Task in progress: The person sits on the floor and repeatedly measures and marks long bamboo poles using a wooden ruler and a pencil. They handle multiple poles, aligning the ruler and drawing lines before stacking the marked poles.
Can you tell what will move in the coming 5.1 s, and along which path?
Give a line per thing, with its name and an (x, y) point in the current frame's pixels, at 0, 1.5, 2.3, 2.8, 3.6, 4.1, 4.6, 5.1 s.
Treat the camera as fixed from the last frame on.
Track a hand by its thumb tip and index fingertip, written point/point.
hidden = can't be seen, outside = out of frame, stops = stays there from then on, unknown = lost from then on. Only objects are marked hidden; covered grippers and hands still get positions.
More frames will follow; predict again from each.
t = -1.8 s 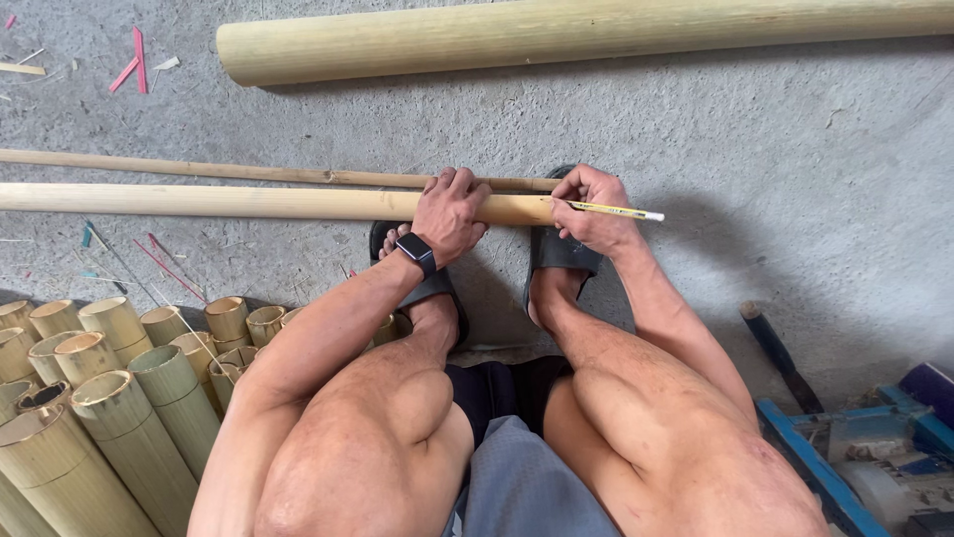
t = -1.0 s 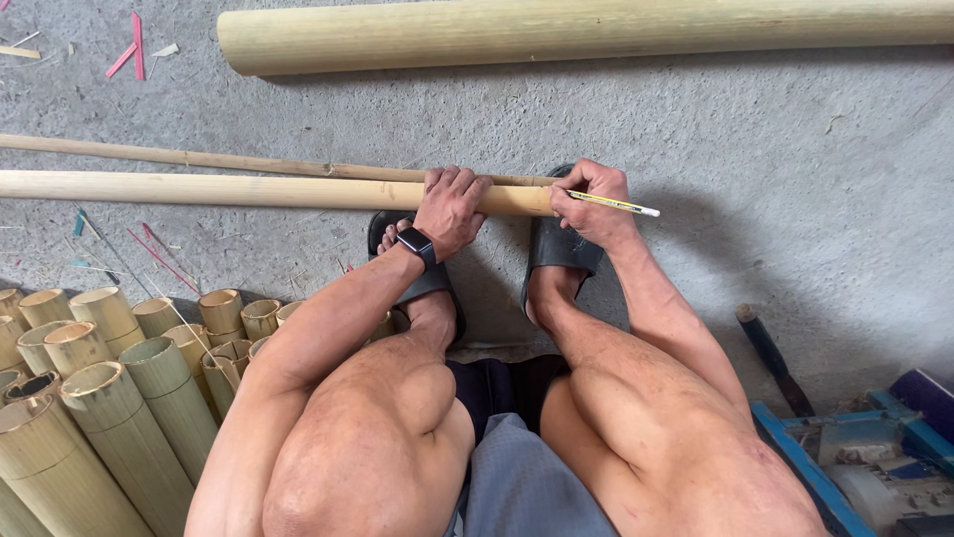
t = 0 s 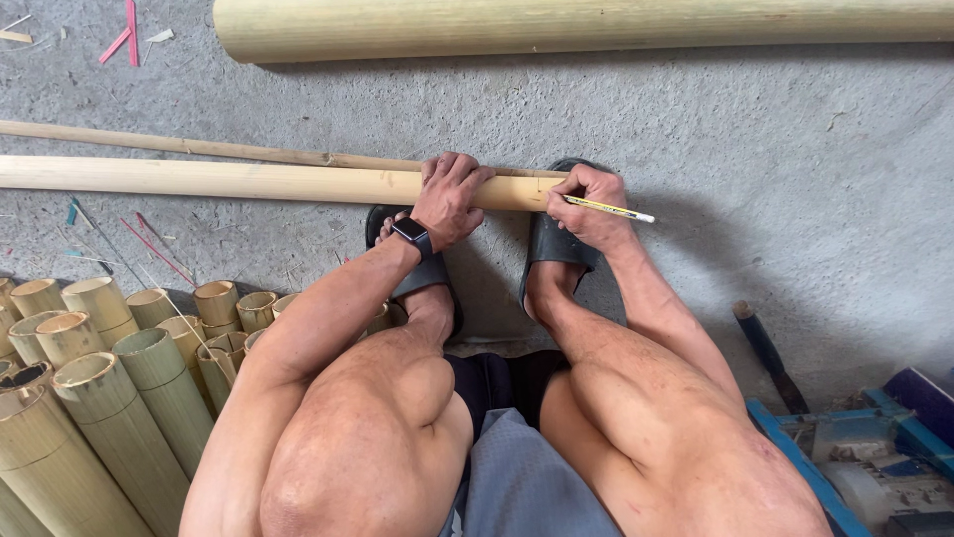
yellow pencil: (602, 207) (730, 196) (611, 200) (602, 180) (579, 213) (661, 157) (589, 146) (556, 138)
long wooden ruler strip: (253, 154) (253, 154) (253, 154) (253, 154) (498, 220) (531, 161) (477, 133) (468, 133)
slim pale bamboo pole: (268, 182) (275, 172) outside outside hidden hidden hidden hidden
thick greenish bamboo pole: (596, 21) (596, 21) (596, 21) (596, 21) (650, 50) (449, 137) (473, 152) (473, 154)
left hand: (475, 211)/(492, 171) (470, 205)/(500, 162) outside outside (454, 88)/(465, 22) (183, 115)/(127, 96) (102, 143)/(71, 152) (74, 151)/(74, 153)
right hand: (549, 194)/(556, 199) (678, 149)/(678, 159) (553, 175)/(563, 173) (551, 161)/(549, 162) (616, 229)/(603, 210) (650, 172)/(647, 142) (609, 148)/(589, 125) (570, 155)/(555, 126)

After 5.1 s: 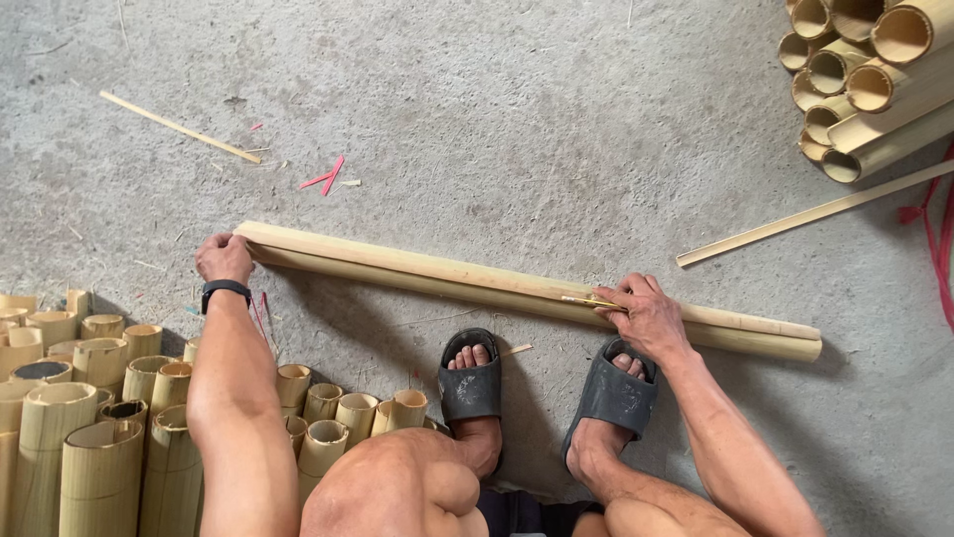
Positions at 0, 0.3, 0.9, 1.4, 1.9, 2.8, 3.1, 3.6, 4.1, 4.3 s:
yellow pencil: (593, 303) (592, 301) (591, 297) (591, 298) (686, 339) (644, 339) (654, 338) (655, 338) (670, 340) (665, 339)
long wooden ruler strip: (525, 283) (531, 281) (537, 279) (521, 281) (391, 252) (345, 252) (349, 253) (421, 226) stops
thick greenish bamboo pole: (525, 300) (531, 297) (523, 294) (498, 293) (363, 263) (330, 265) (331, 265) (376, 264) (382, 273) (387, 271)
left hand: (239, 233)/(235, 233) (246, 233)/(236, 230) (458, 262)/(452, 220) (533, 291)/(549, 267) (368, 287)/(393, 247) (373, 293)/(396, 255) (384, 297)/(403, 252) (536, 326)/(558, 292) (541, 343)/(567, 307) (544, 343)/(568, 305)
right hand: (602, 317)/(594, 294) (599, 311)/(592, 294) (603, 307)/(598, 294) (606, 304)/(607, 289) (640, 325)/(632, 331) (599, 328)/(612, 329) (602, 329)/(614, 332) (611, 327)/(619, 329) (617, 331)/(628, 334) (614, 329)/(625, 334)

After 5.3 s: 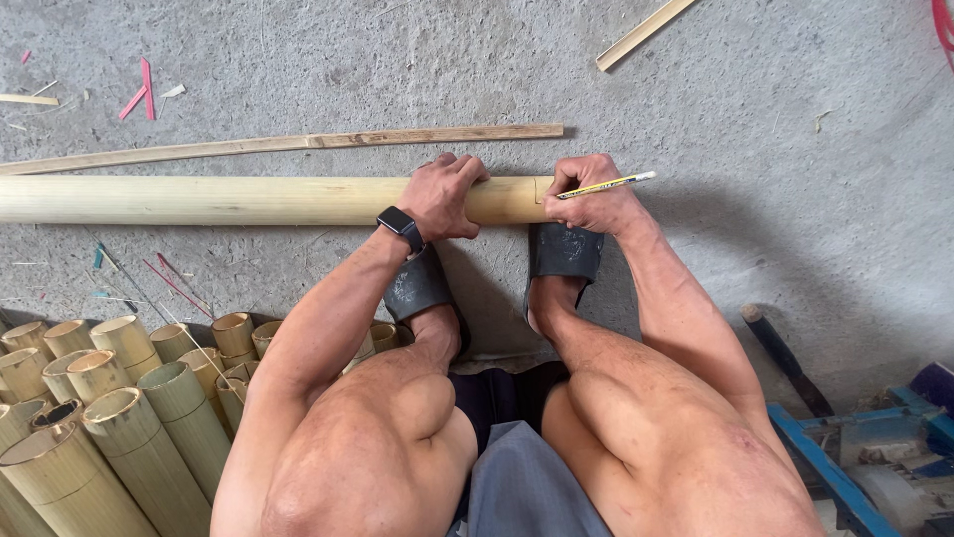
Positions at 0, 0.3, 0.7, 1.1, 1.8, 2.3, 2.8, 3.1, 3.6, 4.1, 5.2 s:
yellow pencil: (599, 186) (595, 187) (584, 201) (614, 190) (601, 181) (597, 177) (595, 182) (588, 188) (605, 201) (595, 213) (622, 151)
thick greenish bamboo pole: (261, 200) (264, 195) (268, 188) (260, 214) (272, 220) (275, 221) (275, 214) (276, 207) (248, 201) outside hidden
left hand: (471, 224)/(479, 178) (471, 217)/(479, 171) (470, 215)/(477, 166) (463, 227)/(469, 179) (468, 221)/(478, 183) (469, 226)/(478, 183) (467, 225)/(478, 177) (469, 221)/(480, 172) (466, 198)/(467, 166) (15, 312)/outside (155, 235)/(123, 201)
right hand: (549, 201)/(562, 203) (548, 203)/(556, 203) (546, 211)/(553, 209) (550, 186)/(561, 187) (543, 186)/(555, 187) (542, 187)/(554, 184) (542, 199)/(554, 200) (543, 204)/(551, 203) (554, 168)/(562, 174) (542, 171)/(551, 173) (597, 121)/(585, 128)

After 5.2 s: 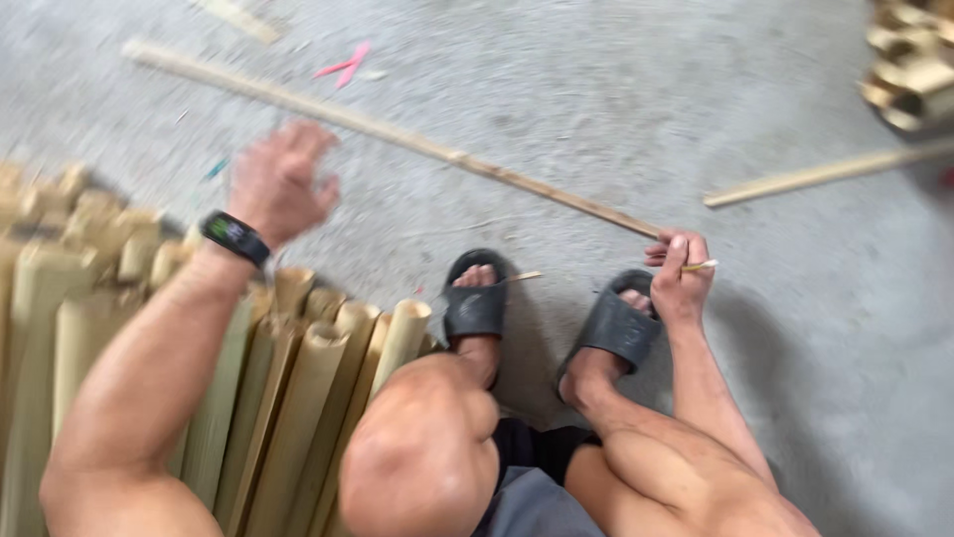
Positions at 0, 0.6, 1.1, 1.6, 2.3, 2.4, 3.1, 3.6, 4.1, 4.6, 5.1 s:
yellow pencil: (695, 267) outside (802, 209) (597, 287) (572, 208) (592, 206) (713, 264) (716, 285) (696, 278) (665, 266) (664, 258)
long wooden ruler strip: (417, 143) (417, 143) (417, 143) (417, 143) (405, 154) (425, 162) (621, 239) (609, 245) (612, 248) (600, 244) (607, 242)
bamboo pole with dark streak: hidden outside (850, 162) (705, 211) (631, 265) (626, 259) (594, 256) (597, 260) (602, 262) (597, 260) (594, 253)
left hand: (324, 178)/(323, 144) (619, 194)/(637, 175) (715, 172)/(683, 142) (540, 234)/(563, 190) (488, 254)/(521, 217) (489, 244)/(518, 207) (322, 142)/(291, 130) (289, 128)/(300, 133) (315, 149)/(305, 143) (322, 139)/(318, 134) (391, 134)/(362, 109)
right hand: (683, 238)/(669, 240) outside/(931, 143) (632, 246)/(639, 231) (619, 295)/(610, 295) (606, 213)/(604, 204) (637, 216)/(634, 207) (719, 280)/(718, 258) (708, 297)/(709, 274) (696, 290)/(696, 271) (665, 278)/(670, 263) (660, 271)/(667, 258)

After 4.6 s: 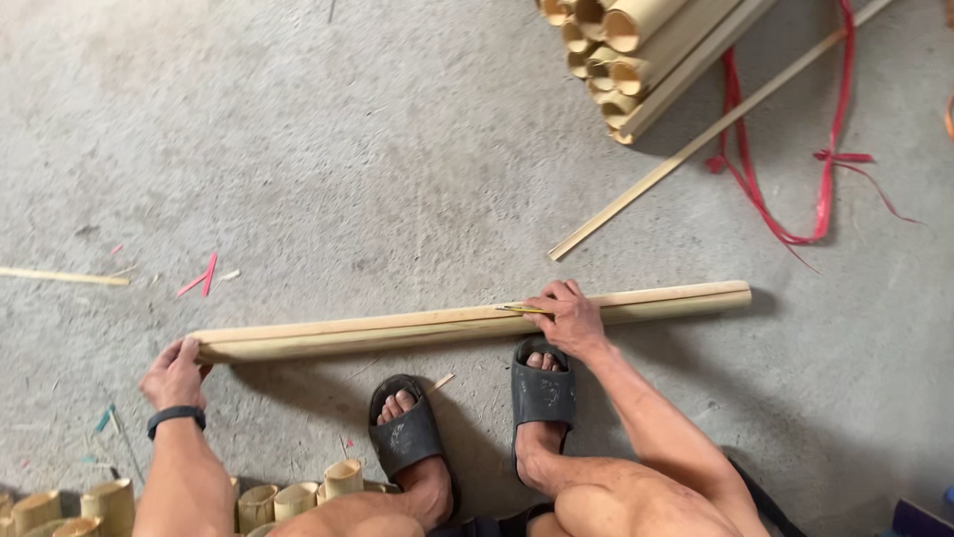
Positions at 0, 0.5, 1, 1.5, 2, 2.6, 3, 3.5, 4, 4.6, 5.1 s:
yellow pencil: (523, 309) (520, 303) (516, 301) (579, 291) (539, 309) (533, 313) (543, 311) (544, 323) stops
long wooden ruler strip: (477, 313) (466, 312) (451, 312) (264, 345) (239, 365) (242, 363) (237, 363) (293, 318) stops
bamboo pole with dark streak: (477, 328) (463, 325) (444, 326) (251, 362) (229, 380) (231, 377) (225, 379) (267, 358) (273, 354) (275, 355) (276, 347)
left hand: (194, 335)/(190, 332) (252, 305)/(217, 297) (467, 329)/(473, 300) (283, 372)/(293, 330) (245, 392)/(260, 349) (246, 390)/(259, 347) (245, 393)/(256, 348) (426, 384)/(416, 335) (444, 367)/(441, 331) (451, 372)/(444, 326) (450, 364)/(446, 321)
right hand: (528, 318)/(526, 305) (522, 315)/(522, 302) (518, 322)/(521, 308) (560, 289)/(543, 311) (502, 331)/(505, 328) (498, 330)/(509, 329) (501, 328)/(511, 328) (499, 334)/(507, 335) (502, 335)/(510, 336) stops

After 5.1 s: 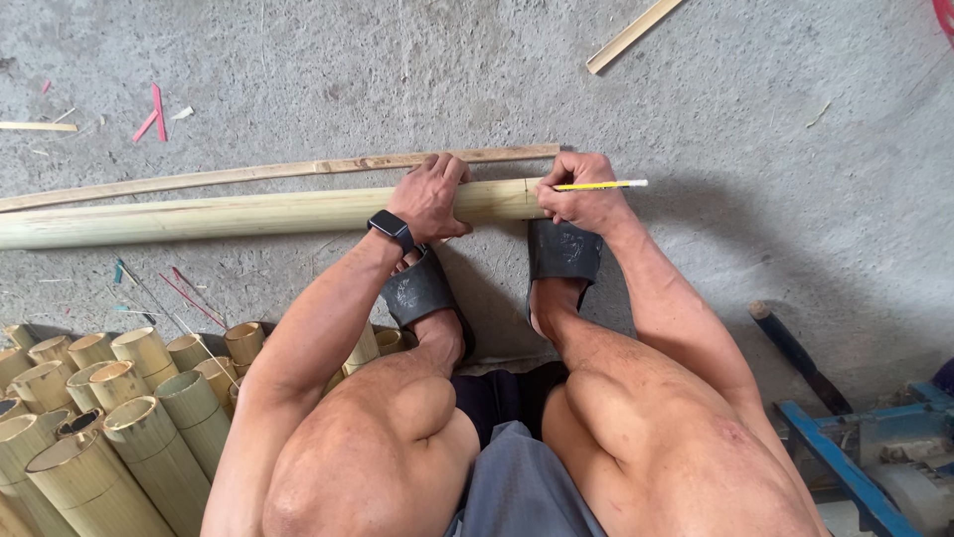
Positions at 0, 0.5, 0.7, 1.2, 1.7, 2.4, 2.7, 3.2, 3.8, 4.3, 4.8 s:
yellow pencil: (595, 185) (592, 184) (589, 187) (583, 189) (588, 187) (605, 187) (643, 210) (571, 219) (563, 224) (592, 187) (614, 190)
bamboo pole with dark streak: (261, 215) (263, 210) (263, 214) (263, 220) (262, 214) (263, 211) (177, 225) outside outside hidden hidden
left hand: (471, 229)/(465, 176) (471, 228)/(464, 177) (469, 228)/(465, 188) (477, 228)/(470, 190) (472, 225)/(464, 187) (483, 240)/(474, 168) (465, 238)/(466, 167) outside (28, 535)/outside (233, 220)/(216, 192) outside
right hand: (538, 192)/(552, 193) (539, 195)/(550, 195) (537, 207)/(551, 210) (536, 209)/(550, 211) (538, 205)/(550, 206) (541, 186)/(554, 191) (563, 183)/(569, 186) (509, 206)/(520, 210) (505, 217)/(514, 220) (553, 165)/(544, 170) (606, 176)/(593, 164)

